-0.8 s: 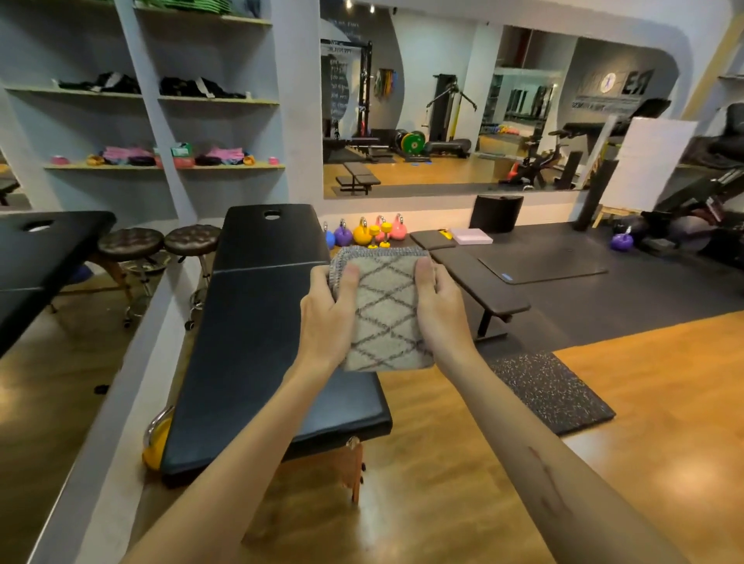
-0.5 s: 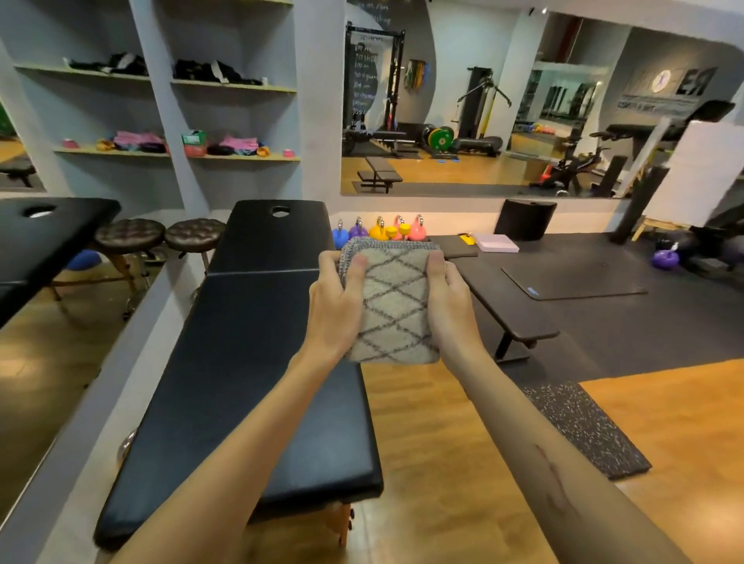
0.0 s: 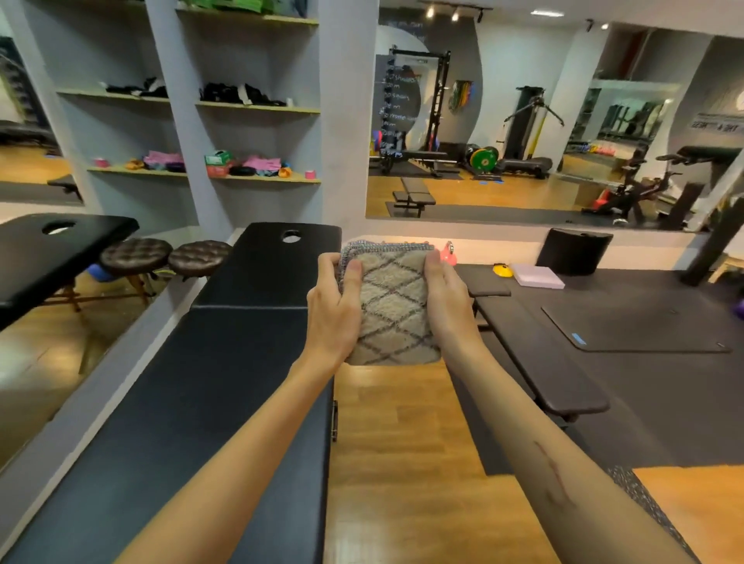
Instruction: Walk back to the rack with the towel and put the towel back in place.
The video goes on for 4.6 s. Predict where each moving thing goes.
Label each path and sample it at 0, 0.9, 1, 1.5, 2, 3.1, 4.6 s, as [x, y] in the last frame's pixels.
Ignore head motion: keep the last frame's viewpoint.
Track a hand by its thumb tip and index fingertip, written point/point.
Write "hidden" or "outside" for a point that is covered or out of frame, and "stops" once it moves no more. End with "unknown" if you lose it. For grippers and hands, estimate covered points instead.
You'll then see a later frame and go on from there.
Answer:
folded beige towel with diamond pattern: [392, 302] [396, 183] [393, 178] [385, 157] [362, 140] [335, 97] [294, 103]
left hand: [356, 259]/[355, 265] [379, 158]/[378, 165] [377, 154]/[375, 160] [374, 137]/[371, 142] [351, 125]/[350, 127] [326, 85]/[325, 87] [288, 105]/[287, 100]
right hand: [434, 249]/[416, 255] [412, 153]/[399, 168] [407, 151]/[396, 164] [394, 136]/[386, 147] [369, 125]/[364, 135] [338, 92]/[334, 91] [297, 106]/[295, 102]

